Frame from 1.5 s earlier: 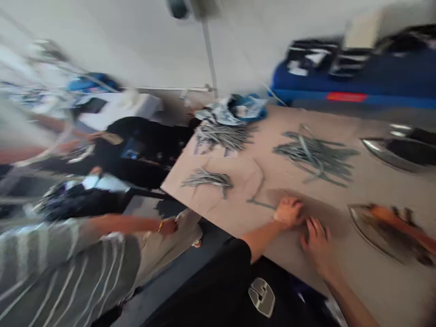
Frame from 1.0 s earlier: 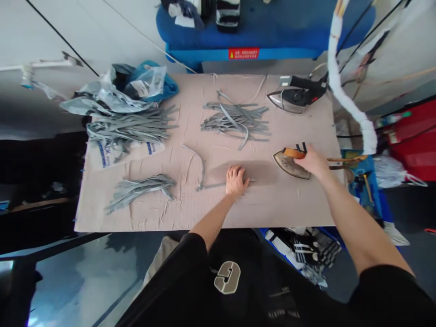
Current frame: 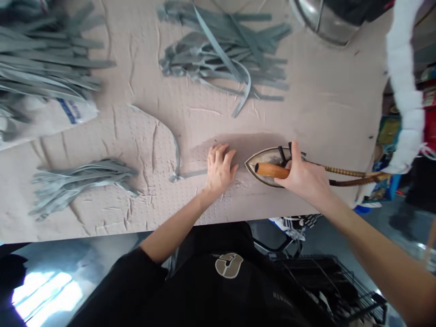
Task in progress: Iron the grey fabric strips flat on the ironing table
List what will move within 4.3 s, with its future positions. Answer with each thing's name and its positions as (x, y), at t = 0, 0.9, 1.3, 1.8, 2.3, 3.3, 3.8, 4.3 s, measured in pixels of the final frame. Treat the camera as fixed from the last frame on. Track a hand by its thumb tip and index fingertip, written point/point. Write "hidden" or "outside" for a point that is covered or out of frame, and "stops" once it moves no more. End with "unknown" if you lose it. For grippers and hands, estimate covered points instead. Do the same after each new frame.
steam iron with wooden handle: (274, 168) (250, 167) (234, 168) (212, 171) (207, 171) (267, 162) (318, 145) (317, 138)
grey knotted fabric strip: (183, 175) (177, 175) (175, 152) (178, 173) (176, 174) (176, 179) (176, 176) (179, 173)
left hand: (235, 164)/(234, 152) (209, 167)/(204, 155) (199, 170)/(197, 159) (179, 176)/(172, 168) (169, 179)/(172, 183) (166, 179)/(167, 186) (166, 177)/(165, 185) (176, 171)/(173, 169)
right hand: (272, 176)/(294, 141) (249, 176)/(266, 138) (237, 176)/(250, 137) (214, 180)/(220, 138) (211, 179)/(214, 139) (269, 167)/(283, 143) (320, 145)/(332, 132) unknown

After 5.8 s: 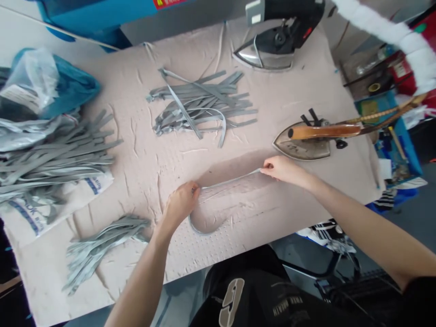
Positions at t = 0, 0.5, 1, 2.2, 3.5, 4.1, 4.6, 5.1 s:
steam iron with wooden handle: (305, 139) (302, 140) (294, 159) (270, 167) (230, 181) (233, 180) (310, 152) (302, 141)
grey knotted fabric strip: (204, 187) (194, 192) (192, 192) (193, 192) (200, 201) (197, 198) (190, 201) (193, 199)
left hand: (196, 189)/(198, 191) (244, 181)/(246, 174) (252, 184)/(256, 169) (235, 195)/(239, 180) (187, 205)/(194, 205) (183, 206)/(187, 208) (185, 206)/(186, 201) (227, 186)/(228, 187)
right hand: (262, 170)/(267, 174) (305, 142)/(308, 118) (301, 157)/(307, 126) (269, 174)/(273, 140) (224, 190)/(221, 156) (231, 186)/(233, 166) (315, 154)/(313, 131) (285, 149)/(289, 127)

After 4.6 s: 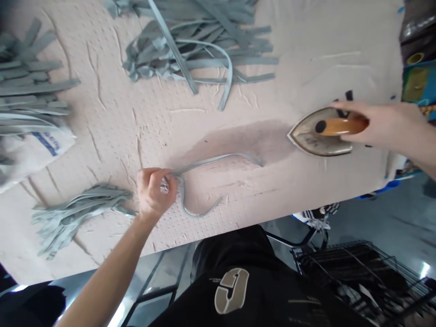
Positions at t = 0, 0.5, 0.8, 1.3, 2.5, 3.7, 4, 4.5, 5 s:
steam iron with wooden handle: (326, 130) (327, 111) (333, 112) stops
grey knotted fabric strip: (179, 174) (182, 172) (229, 174) (227, 178) (181, 2) stops
grey knotted fabric strip: hidden hidden hidden hidden (107, 199) (38, 275) hidden (154, 126) (177, 169)
left hand: (172, 179)/(174, 173) (225, 160)/(227, 161) (224, 178)/(230, 170) (197, 191)/(198, 204) (98, 200)/(105, 194) (21, 288)/(39, 285) unknown
right hand: (336, 131)/(342, 101) (309, 117)/(319, 88) (227, 183)/(233, 184) (228, 189)/(237, 192) (223, 136)/(224, 134) unknown

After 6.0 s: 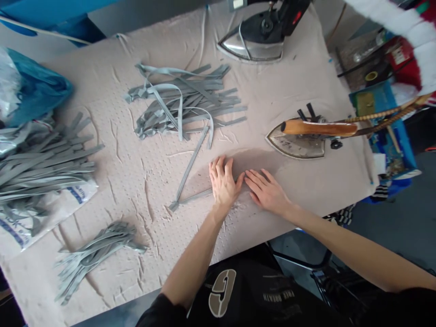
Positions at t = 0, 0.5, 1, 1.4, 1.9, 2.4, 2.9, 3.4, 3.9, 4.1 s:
steam iron with wooden handle: (300, 137) (297, 136) (274, 170) (257, 174) (244, 177) (228, 182) (217, 186) (213, 189) (191, 196) (204, 190)
grey knotted fabric strip: (177, 203) (176, 203) (175, 203) (173, 204) (174, 208) (164, 184) (153, 192) (152, 198) (148, 218) (162, 215)
left hand: (241, 173)/(233, 159) (241, 173)/(232, 158) (240, 173)/(232, 157) (222, 180)/(214, 165) (212, 186)/(204, 170) (194, 196)/(184, 182) (183, 199)/(180, 198) (179, 207)/(176, 208) (149, 214)/(147, 205) (135, 217)/(134, 207)
right hand: (251, 193)/(242, 180) (293, 137)/(313, 108) (274, 176)/(285, 140) (250, 182)/(262, 144) (239, 188)/(248, 148) (217, 194)/(229, 153) (208, 199)/(215, 157) (206, 203)/(207, 160) (178, 208)/(179, 171) (194, 201)/(195, 167)

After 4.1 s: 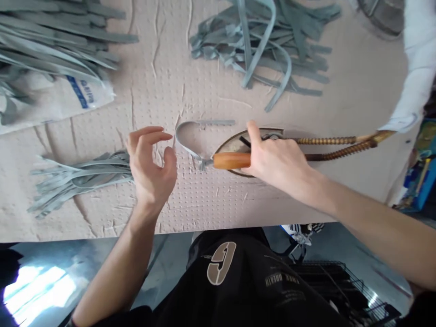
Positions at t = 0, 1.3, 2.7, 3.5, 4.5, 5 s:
steam iron with wooden handle: (244, 154) (308, 164) (266, 154) (264, 155) (355, 138) (355, 138)
grey knotted fabric strip: (200, 162) (209, 160) (192, 156) (201, 160) (225, 196) (199, 207)
left hand: (170, 149)/(174, 138) (266, 153)/(266, 145) (209, 161)/(204, 150) (176, 161)/(178, 158) (216, 208)/(219, 212) (163, 209)/(164, 213)
right hand: (239, 161)/(252, 122) (313, 172)/(345, 138) (263, 162)/(288, 116) (265, 163)/(276, 120) (234, 202)/(245, 206) (303, 203)/(303, 208)

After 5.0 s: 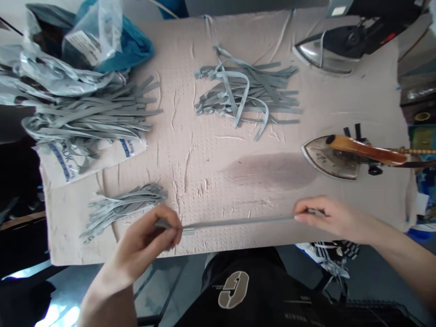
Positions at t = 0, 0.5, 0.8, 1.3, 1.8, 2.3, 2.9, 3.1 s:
steam iron with wooden handle: (337, 153) (337, 153) (337, 153) (337, 153) (337, 153) (320, 170) (301, 173) (297, 174)
grey knotted fabric strip: (204, 224) (227, 175) (214, 175) (213, 175) (213, 175) (213, 175) (206, 173) (206, 172)
left hand: (177, 224)/(177, 227) (223, 174)/(223, 166) (272, 185)/(279, 173) (276, 186)/(280, 172) (274, 184)/(285, 172) (275, 185)/(284, 173) (259, 190)/(266, 177) (253, 191)/(260, 179)
right hand: (290, 216)/(295, 221) (293, 178)/(285, 170) (282, 191)/(278, 175) (287, 191)/(279, 177) (335, 164)/(341, 138) (325, 176)/(339, 144) (304, 180)/(318, 145) (298, 182)/(311, 146)

